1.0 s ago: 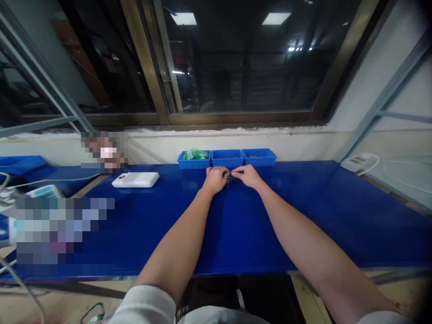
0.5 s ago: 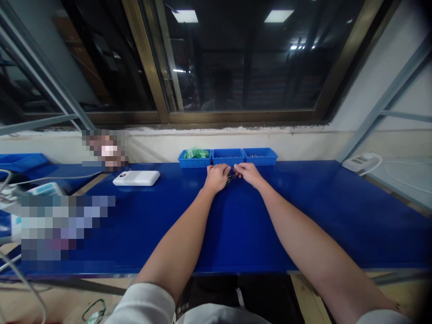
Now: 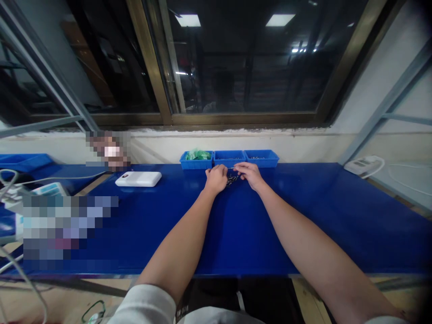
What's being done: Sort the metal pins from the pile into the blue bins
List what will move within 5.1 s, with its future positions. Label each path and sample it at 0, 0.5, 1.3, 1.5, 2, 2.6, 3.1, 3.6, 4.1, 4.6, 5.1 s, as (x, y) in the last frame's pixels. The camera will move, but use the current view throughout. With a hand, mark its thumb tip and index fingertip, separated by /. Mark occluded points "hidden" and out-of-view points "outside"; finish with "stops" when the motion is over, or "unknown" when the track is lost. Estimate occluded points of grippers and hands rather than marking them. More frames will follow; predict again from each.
left hand: (225, 169)/(227, 174) (222, 170)/(224, 170) (220, 173)/(221, 169) (224, 174)/(224, 171) (227, 175)/(230, 173) (230, 174)/(232, 172) (226, 170)/(229, 171) (226, 167)/(227, 170) (225, 166)/(226, 171) (217, 168)/(220, 166) (215, 172)/(218, 168)
right hand: (236, 168)/(234, 167) (248, 167)/(247, 158) (232, 178)/(231, 174) (230, 179)/(228, 177) (232, 177)/(230, 178) (233, 174)/(230, 175) (233, 170)/(233, 171) (234, 167)/(233, 172) (237, 166)/(234, 166) (251, 164)/(253, 155) (238, 174)/(238, 173)

